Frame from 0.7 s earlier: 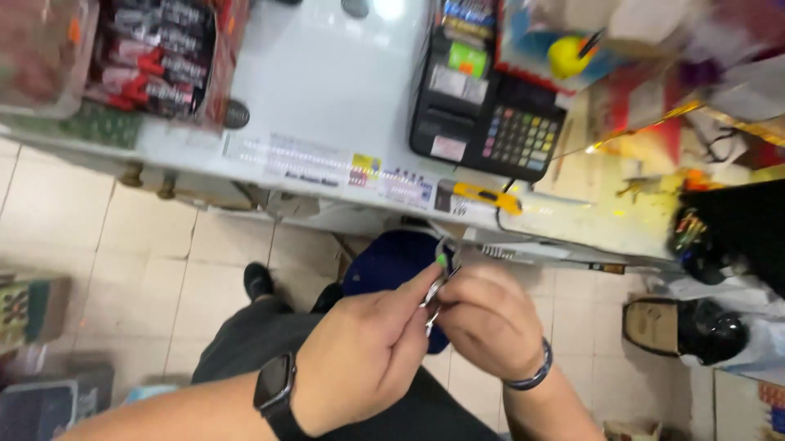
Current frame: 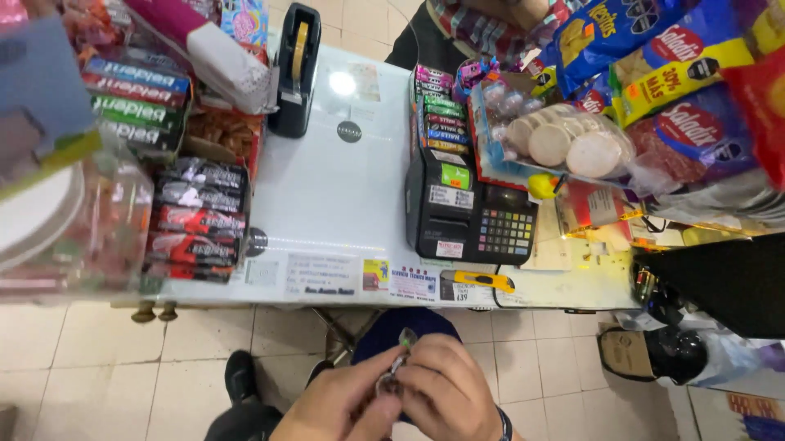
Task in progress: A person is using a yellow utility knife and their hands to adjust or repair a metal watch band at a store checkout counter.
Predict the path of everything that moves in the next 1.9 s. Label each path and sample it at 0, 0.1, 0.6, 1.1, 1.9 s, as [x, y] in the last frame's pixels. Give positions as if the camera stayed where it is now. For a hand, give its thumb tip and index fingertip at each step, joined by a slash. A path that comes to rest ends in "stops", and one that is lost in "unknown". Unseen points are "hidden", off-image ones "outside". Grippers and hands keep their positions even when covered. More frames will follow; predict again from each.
metal wristwatch with silver link band: [396, 365] [380, 366] [352, 347] [322, 355] [307, 401]
left hand: [398, 395]/[409, 349] [389, 368]/[399, 338] [338, 361]/[369, 326] [307, 349]/[333, 328] [292, 437]/[297, 435]
right hand: [395, 386]/[401, 372] [379, 374]/[382, 365] [335, 331]/[353, 350] [303, 360]/[331, 357] outside

